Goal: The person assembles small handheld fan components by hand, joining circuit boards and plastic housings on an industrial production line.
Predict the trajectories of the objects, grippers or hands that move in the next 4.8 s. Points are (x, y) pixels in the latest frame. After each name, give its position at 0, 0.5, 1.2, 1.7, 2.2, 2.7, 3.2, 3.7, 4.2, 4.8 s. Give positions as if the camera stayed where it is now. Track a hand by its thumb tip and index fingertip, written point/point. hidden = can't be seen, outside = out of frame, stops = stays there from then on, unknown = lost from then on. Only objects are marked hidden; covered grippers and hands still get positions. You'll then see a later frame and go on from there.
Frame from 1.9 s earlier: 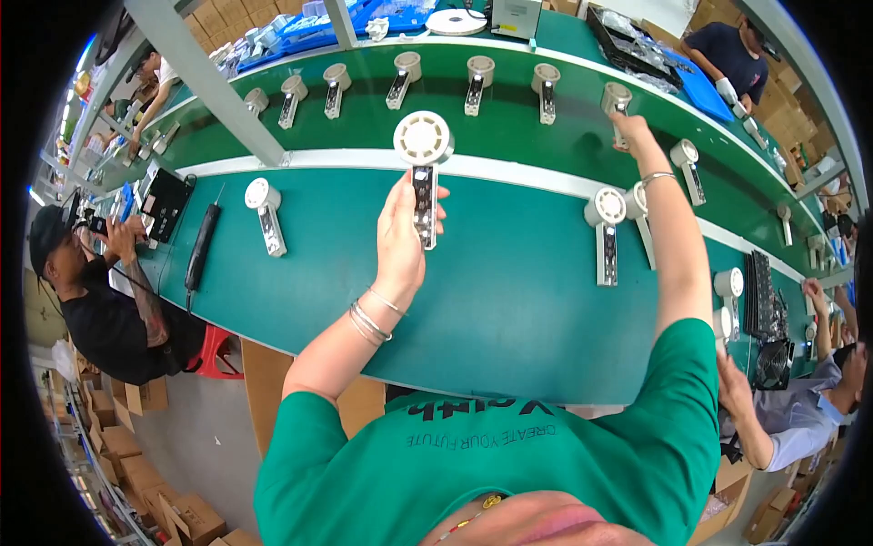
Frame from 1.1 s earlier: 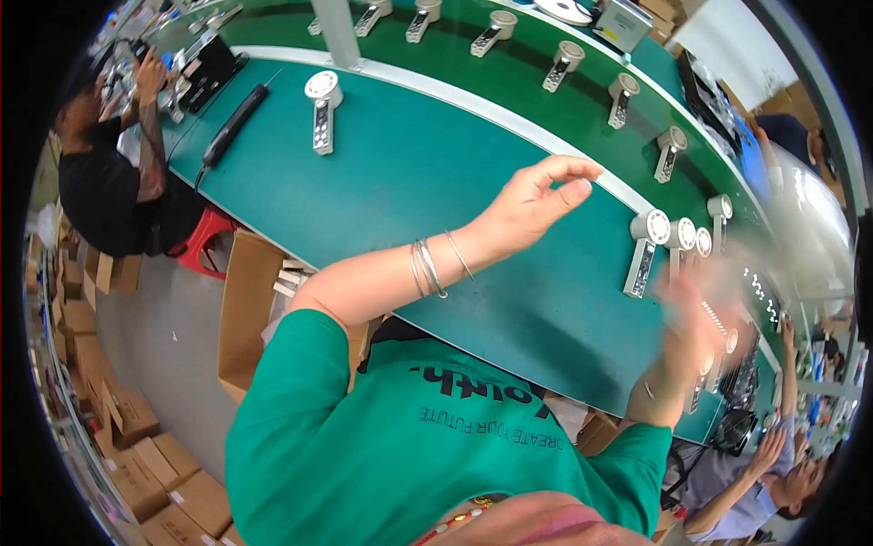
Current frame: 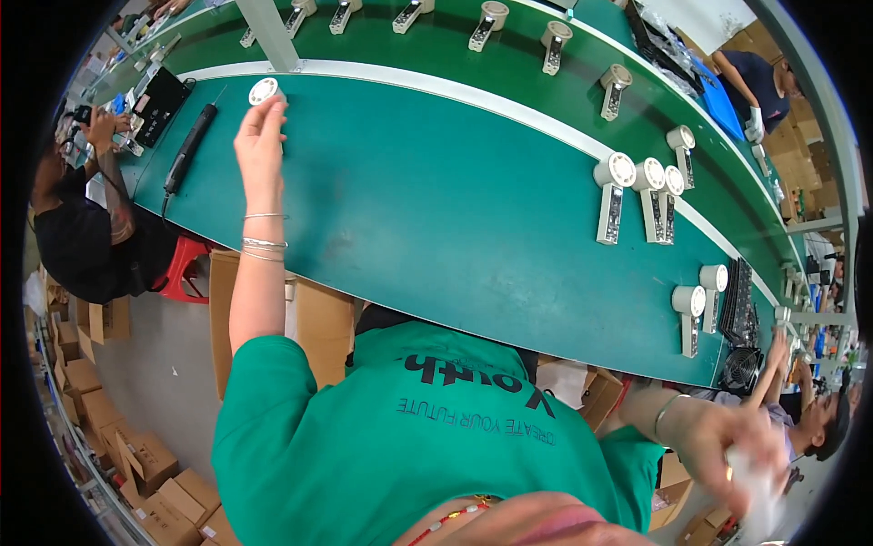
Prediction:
white handheld fan with exposed circuit board: (758, 498) (692, 160) (673, 105) (663, 89) (624, 88) (600, 74) stops
white handheld fan with exposed circuit board: (266, 98) (266, 98) (266, 98) (266, 98) (270, 106) (272, 109) (398, 123) (447, 145) (462, 140) (457, 133)
white handheld fan with exposed circuit board: (682, 146) (682, 146) (682, 146) (682, 146) (682, 146) (669, 124) (715, 142) (706, 218) (697, 229) (697, 229)
left hand: (279, 105)/(280, 96) (247, 121)/(238, 116) (256, 120)/(245, 121) (262, 118)/(254, 122) (267, 119)/(267, 131) (272, 128)/(270, 134) (375, 143)/(380, 146) (426, 163)/(431, 163) (444, 168)/(452, 155) (453, 187)/(450, 150)
right hand: (684, 326)/(702, 304) (664, 204)/(648, 197) (678, 154)/(649, 159) (668, 136)/(645, 134) (607, 91)/(610, 103) (648, 140)/(661, 151) (696, 163)/(702, 172) (678, 209)/(683, 222) (605, 215)/(613, 209) (607, 221)/(596, 219)

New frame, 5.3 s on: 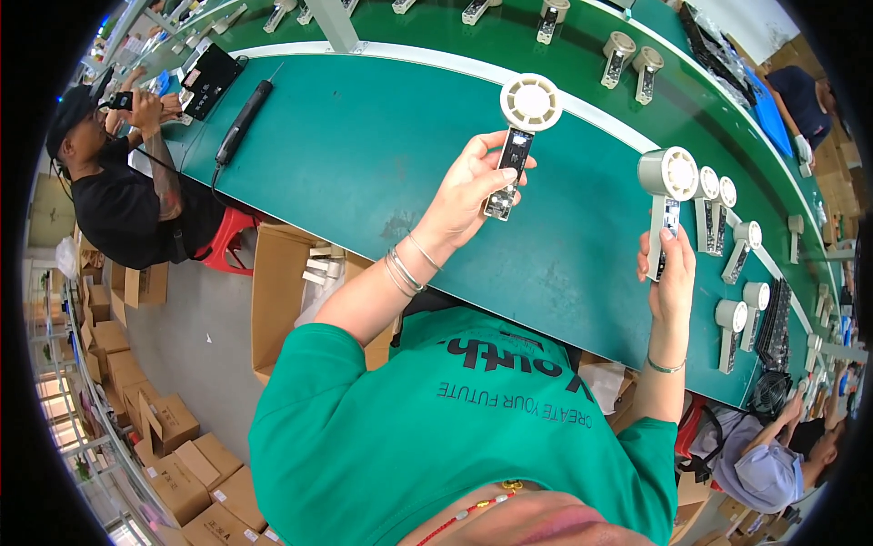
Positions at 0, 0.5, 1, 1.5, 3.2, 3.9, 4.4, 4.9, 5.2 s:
white handheld fan with exposed circuit board: (525, 121) (505, 115) (194, 80) (498, 175) (151, 96) (469, 1) (415, 3) stops
white handheld fan with exposed circuit board: (668, 190) (678, 191) (838, 413) (716, 239) hidden (699, 80) (633, 63) stops
left hand: (510, 165)/(512, 137) (495, 148)/(499, 137) (269, 250)/(230, 100) (451, 221)/(465, 167) (191, 312)/(120, 230) (455, 13)/(463, 10) (423, 11)/(413, 16) (634, 143)/(620, 142) (705, 210)/(688, 206)

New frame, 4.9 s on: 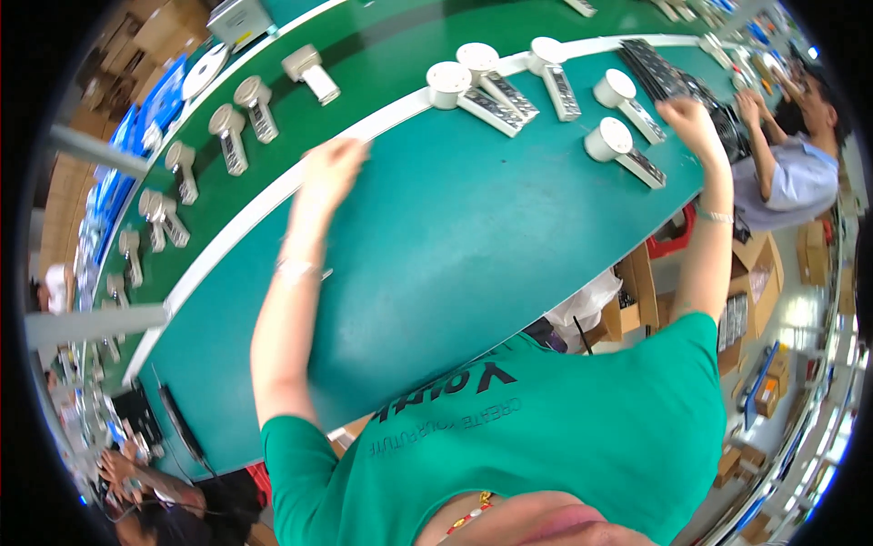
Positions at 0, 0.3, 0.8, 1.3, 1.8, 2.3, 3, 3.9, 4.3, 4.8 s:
white handheld fan with exposed circuit board: (461, 91) (461, 91) (458, 78) (288, 243) (278, 257) (278, 257) (278, 257) (224, 285) stops
white handheld fan with exposed circuit board: (484, 70) (484, 70) (484, 70) (484, 70) (484, 70) (484, 70) (489, 73) (264, 244) (263, 240) (270, 241)
white handheld fan with exposed circuit board: (617, 146) (616, 150) (610, 150) (393, 229) (394, 223) stops
left hand: (356, 140)/(353, 147) (477, 98)/(465, 110) (480, 90)/(462, 93) (305, 250)/(304, 257) (397, 280)/(389, 249) (404, 272)/(410, 237) (284, 281)/(271, 282) (242, 297)/(248, 284) stops
right hand: (659, 107)/(667, 112) (625, 170)/(635, 153) (616, 164)/(609, 164) (424, 241)/(429, 220) (425, 237)/(416, 201) (430, 239)/(422, 225) (504, 80)/(522, 65) (291, 244)/(291, 256) (287, 250)/(282, 244) (291, 258)/(288, 246)

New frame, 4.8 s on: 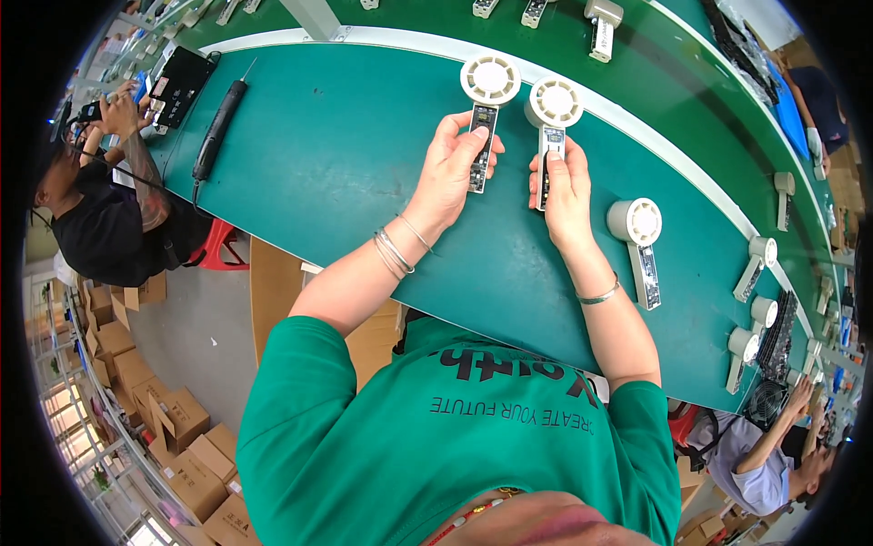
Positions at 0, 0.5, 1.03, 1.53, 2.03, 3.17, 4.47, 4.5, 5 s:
white handheld fan with exposed circuit board: (554, 120) (569, 121) (573, 121) (572, 120) (574, 122) hidden hidden hidden (575, 121)
right hand: (553, 152)/(548, 137) (564, 152)/(564, 134) stops

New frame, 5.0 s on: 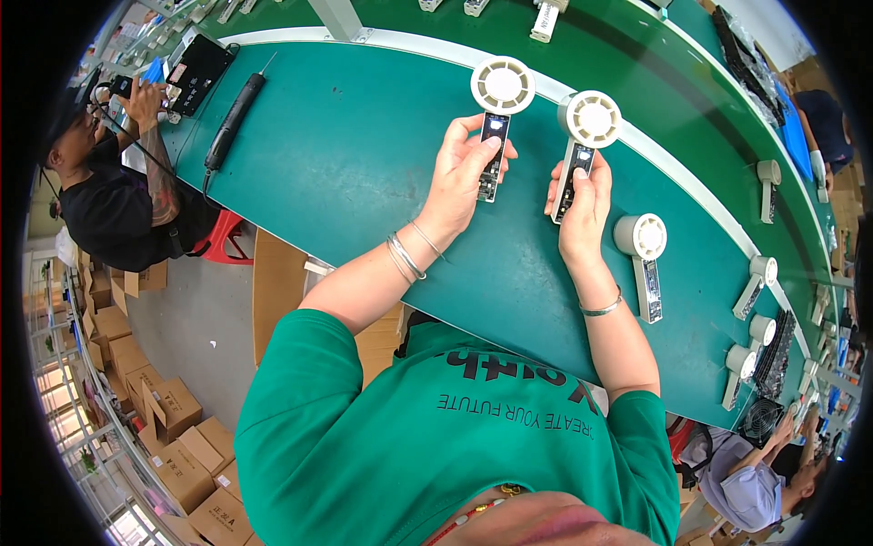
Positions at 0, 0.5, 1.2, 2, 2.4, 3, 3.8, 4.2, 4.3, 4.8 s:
white handheld fan with exposed circuit board: (761, 278) (761, 278) (761, 278) (761, 278) (761, 278) (768, 280) (672, 195) (635, 166) (636, 169) (642, 172)
white handheld fan with exposed circuit board: (499, 106) (498, 106) (497, 105) (385, 66) stops
white handheld fan with exposed circuit board: (587, 135) (587, 136) (586, 135) (475, 72) (482, 77) stops
white handheld fan with exposed circuit board: (642, 251) (642, 251) (642, 251) (642, 251) (642, 251) (650, 242) (595, 159) (579, 151) (576, 146) (571, 145)
right hand: (582, 166)/(579, 147) (579, 168)/(580, 147) (581, 168)/(578, 146) (469, 109)/(492, 102) (542, 102)/(577, 73) (764, 272)/(764, 290) (658, 217)/(641, 205) (624, 193)/(612, 180) (627, 194)/(615, 181) (631, 198)/(620, 182)

